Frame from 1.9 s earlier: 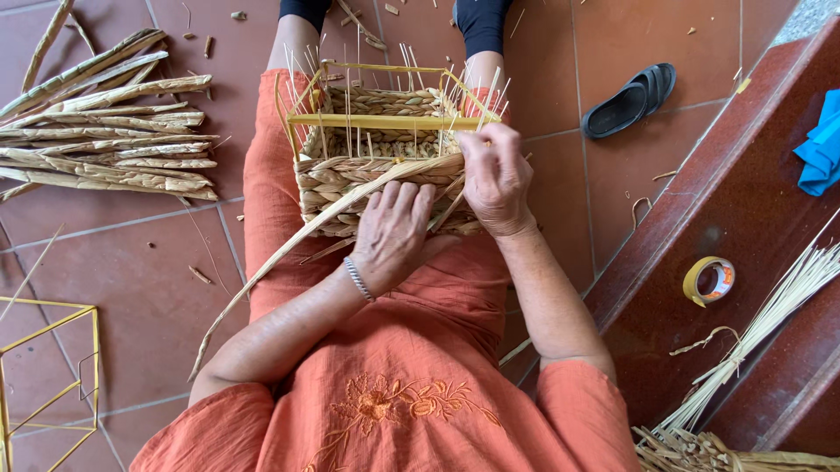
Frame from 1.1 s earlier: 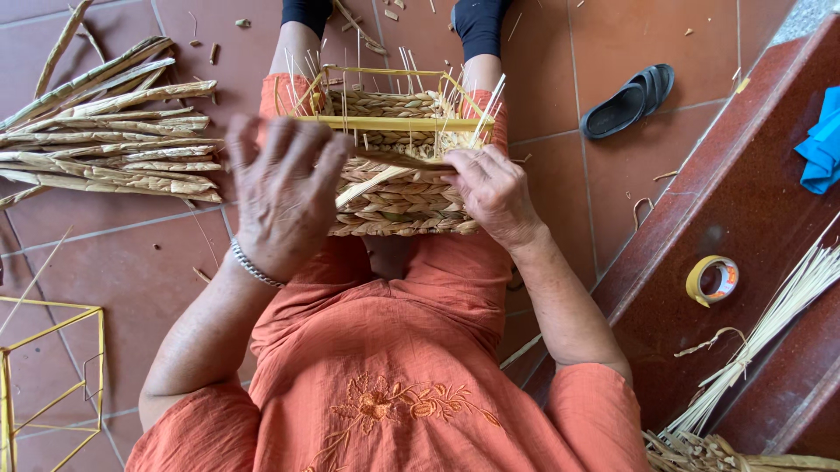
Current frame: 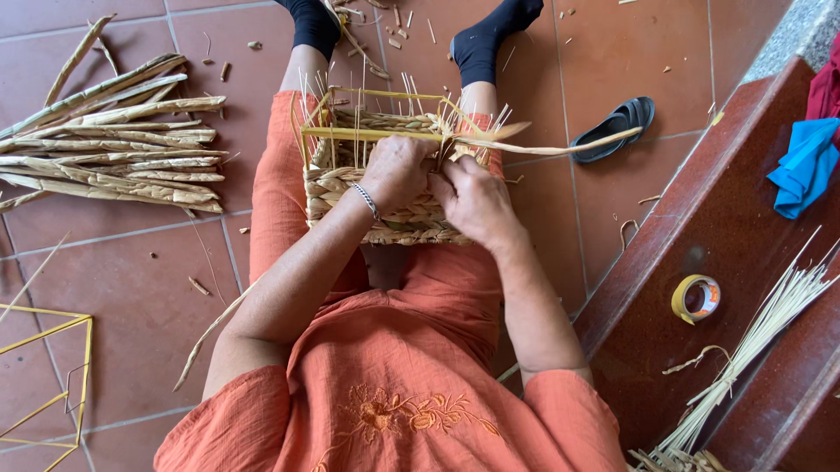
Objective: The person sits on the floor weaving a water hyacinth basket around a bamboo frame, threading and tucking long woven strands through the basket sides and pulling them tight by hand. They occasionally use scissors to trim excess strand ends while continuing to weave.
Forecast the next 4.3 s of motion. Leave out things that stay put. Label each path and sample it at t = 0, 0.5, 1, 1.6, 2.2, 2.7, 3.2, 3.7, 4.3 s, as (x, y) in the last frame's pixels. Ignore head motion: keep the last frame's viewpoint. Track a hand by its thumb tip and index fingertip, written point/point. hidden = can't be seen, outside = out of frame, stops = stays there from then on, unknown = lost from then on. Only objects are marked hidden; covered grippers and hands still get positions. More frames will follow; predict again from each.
long pale water hyacinth strand: (236, 304) (236, 304) (236, 304) (236, 304) (236, 304) (236, 304) (236, 304) (236, 304) (303, 250)
short tan water hyacinth strand: (551, 148) (531, 128) (527, 135) (519, 166) (495, 164) (487, 164) (407, 161) (399, 168) (471, 301)
left hand: (433, 158)/(430, 159) (433, 162)/(426, 161) (421, 161)/(421, 152) (410, 162)/(416, 152) (416, 165)/(414, 158) (419, 175)/(406, 165) (388, 173)/(388, 177) (370, 172)/(377, 179) (469, 300)/(486, 279)
right hand: (437, 182)/(440, 173) (461, 175)/(471, 142) (455, 176)/(446, 154) (460, 176)/(467, 165) (457, 177)/(465, 162) (454, 177)/(463, 158) (454, 177)/(474, 166) (452, 178)/(475, 179) (431, 204)/(443, 213)

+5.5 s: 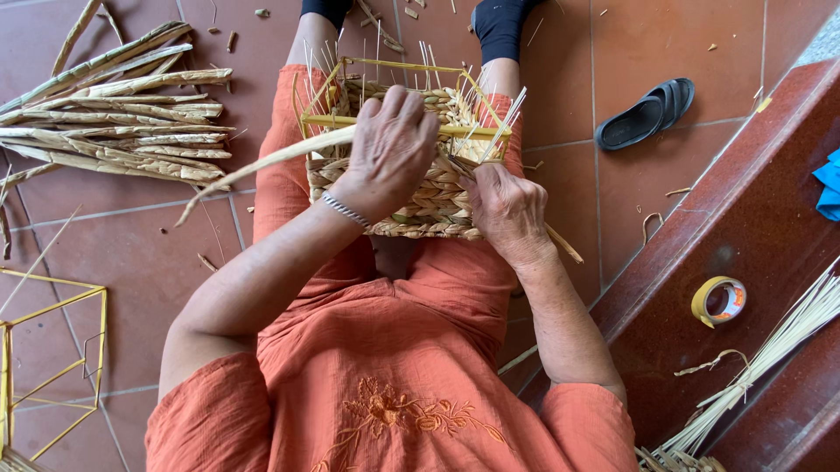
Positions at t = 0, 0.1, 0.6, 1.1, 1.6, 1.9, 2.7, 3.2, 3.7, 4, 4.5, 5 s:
woven water hyacinth basket with yellow frame: (400, 151) (401, 151) (401, 151) (405, 155) (407, 150) (410, 149) (411, 134) (407, 134) (405, 140) (405, 152) (407, 159) (396, 157)
long pale water hyacinth strand: (302, 149) (302, 137) (280, 132) (223, 127) (159, 157) (255, 187) (419, 54) (473, 22) (573, 3) (554, 71) (536, 82) (512, 108)
short tan water hyacinth strand: (551, 236) (552, 238) (500, 233) stops
left hand: (430, 139)/(425, 128) (434, 133)/(436, 119) (432, 136)/(440, 104) (438, 129)/(439, 86) (439, 123)/(447, 88) (442, 126)/(451, 93) (448, 119)/(442, 118) (465, 127)/(466, 116) (482, 123)/(474, 105) (469, 141)/(478, 120) (468, 152)/(488, 119) (460, 146)/(474, 126)
right hand: (464, 176)/(484, 181) (462, 177)/(483, 184) (506, 70)/(503, 65) (426, 126)/(420, 124) (421, 126)/(398, 113) (417, 117)/(399, 109) (455, 41)/(456, 15) (524, 5)/outside outside (568, 76)/(570, 72) (484, 159)/(479, 149) (459, 182)/(456, 181)

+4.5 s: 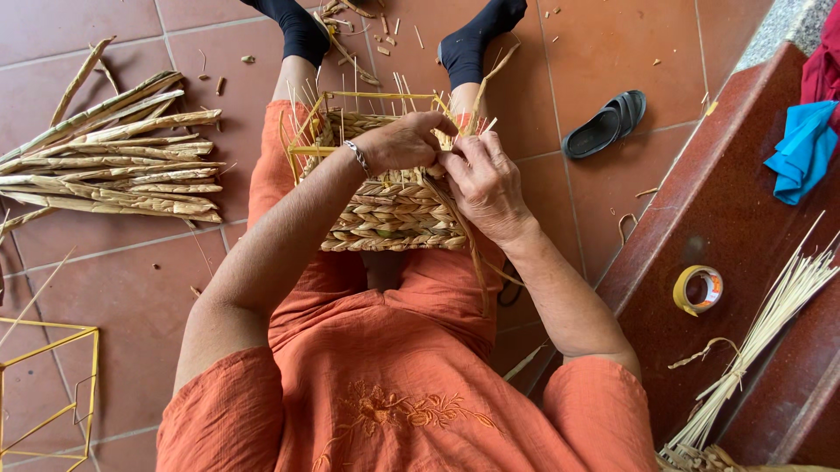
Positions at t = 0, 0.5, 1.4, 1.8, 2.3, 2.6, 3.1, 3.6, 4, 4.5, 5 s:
dark metal scissors: (509, 282) (509, 282) (509, 282) (509, 282) (509, 282) (509, 282) (509, 282) (509, 282) (509, 282) (509, 282) (515, 265)
long pale water hyacinth strand: (483, 89) (469, 108) (511, 214) (606, 250) (542, 244) (487, 205) (559, 177) (483, 179) (486, 180) (504, 184) (499, 172)
short tan water hyacinth strand: (471, 243) (471, 243) (471, 243) (471, 243) (451, 226) (474, 204) (477, 206) stops
left hand: (441, 165)/(457, 134) (433, 160)/(445, 142) (430, 160)/(438, 148) (428, 160)/(444, 139) (442, 178)/(449, 165) (428, 194)/(444, 176) (448, 187)/(452, 179) (464, 185)/(456, 177) (442, 194)/(441, 189) (431, 133)/(419, 103) (331, 217)/(289, 175)
right hand: (454, 168)/(448, 158) (434, 190)/(431, 189) (543, 273)/(566, 276) (623, 253)/(645, 257) (440, 231)/(454, 198) (486, 214)/(487, 193) (489, 171)/(484, 162) (494, 176)/(486, 175) (460, 180)/(481, 174) (539, 187)/(544, 187) (493, 261)/(513, 258)

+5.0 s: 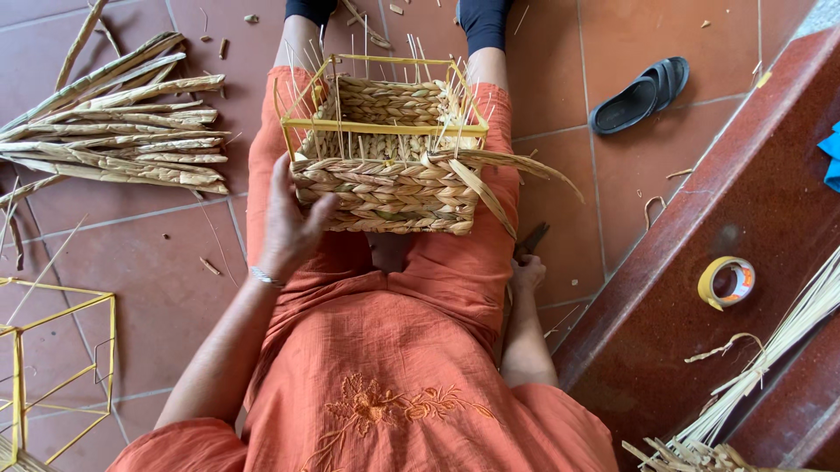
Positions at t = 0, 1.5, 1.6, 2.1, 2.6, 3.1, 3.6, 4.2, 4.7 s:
woven water hyacinth basket with yellow frame: (386, 148) (395, 140) (395, 140) (388, 133) (385, 133) (395, 133) (399, 142) stops
dark metal scissors: (528, 248) (545, 244) (490, 224) (392, 196) (382, 191) (420, 238) (405, 239) (396, 230) (398, 227)
left hand: (331, 194)/(286, 148) (377, 178)/(381, 166) (376, 183)/(385, 171) (370, 150)/(372, 151) (387, 138)/(390, 138) (315, 201)/(310, 199) (353, 199)/(344, 194) (351, 203)/(345, 200) (351, 202)/(345, 202)
right hand: (504, 242)/(526, 240) (543, 244)/(549, 203) (486, 246)/(506, 201) (397, 209)/(399, 159) (385, 198)/(384, 144) (426, 247)/(428, 207) (413, 233)/(403, 230) (406, 217)/(393, 231) (399, 222)/(395, 231)

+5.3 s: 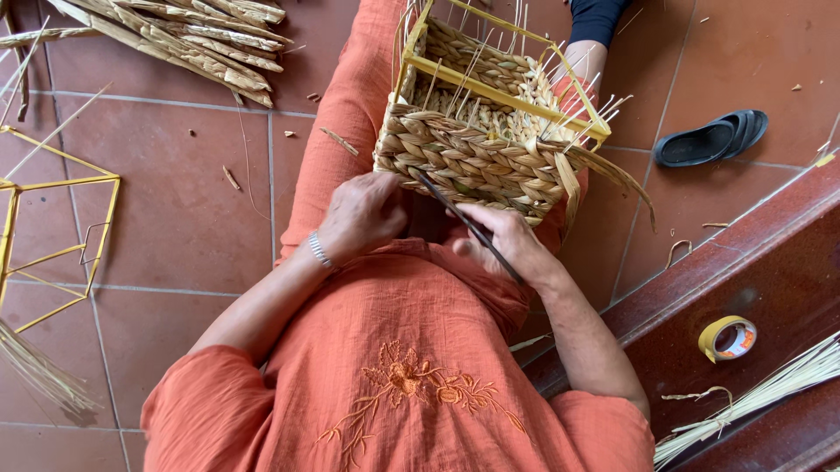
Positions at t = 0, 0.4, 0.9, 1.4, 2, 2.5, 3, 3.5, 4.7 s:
dark metal scissors: (466, 223) (517, 253) (533, 235) (530, 207) (533, 190) (545, 198) (513, 180) (511, 174) (520, 170)
left hand: (395, 204)/(391, 195) (432, 183)/(432, 174) (442, 160)/(464, 143) (512, 122)/(505, 101) (532, 123)/(513, 111) (539, 113)/(531, 89) (478, 98)/(480, 93) (489, 104)/(488, 99) (486, 71)/(487, 64)
right hand: (453, 242)/(455, 206) (549, 267)/(492, 232) (514, 250)/(543, 213) (515, 225)/(551, 181) (520, 203)/(547, 161) (526, 214)/(556, 168) (490, 193)/(522, 145) (495, 186)/(523, 146) (489, 193)/(537, 140)

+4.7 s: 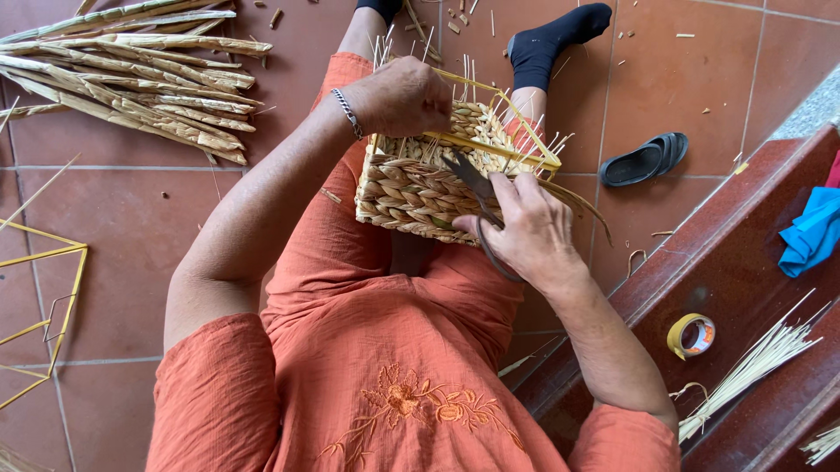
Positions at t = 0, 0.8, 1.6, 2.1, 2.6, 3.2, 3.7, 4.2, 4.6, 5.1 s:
woven water hyacinth basket with yellow frame: (449, 157) (453, 159) (453, 173) (452, 170) (450, 172) (449, 174) (433, 164) (436, 166) (433, 166) (444, 142)
dark metal scissors: (483, 202) (465, 183) (540, 240) (529, 214) (609, 264) (524, 309) (528, 313) (528, 313) (528, 313) hidden
long pale water hyacinth strand: (571, 197) (571, 197) (571, 197) (571, 197) (571, 197) (571, 197) (571, 197) (536, 202) (519, 195) (561, 189)
short tan water hyacinth strand: (527, 225) (527, 225) (527, 225) (527, 225) (527, 225) (527, 225) (527, 225) (514, 221) (516, 227) (538, 204)
left hand: (444, 122)/(443, 116) (450, 98)/(448, 93) (510, 156)/(505, 151) (507, 155)/(503, 148) (377, 80)/(376, 73) (437, 218)/(446, 206) (479, 180)/(472, 179) (522, 180)/(516, 150) (513, 170)/(498, 163) (543, 140)/(532, 130)
right hand: (459, 225)/(494, 176) (441, 201)/(477, 166) (501, 254)/(549, 212) (493, 219)/(537, 181) (582, 250)/(605, 223) (515, 296)/(533, 291) (600, 250)/(606, 243) (522, 197)/(539, 203) (528, 194)/(538, 208) (531, 249)/(534, 237)

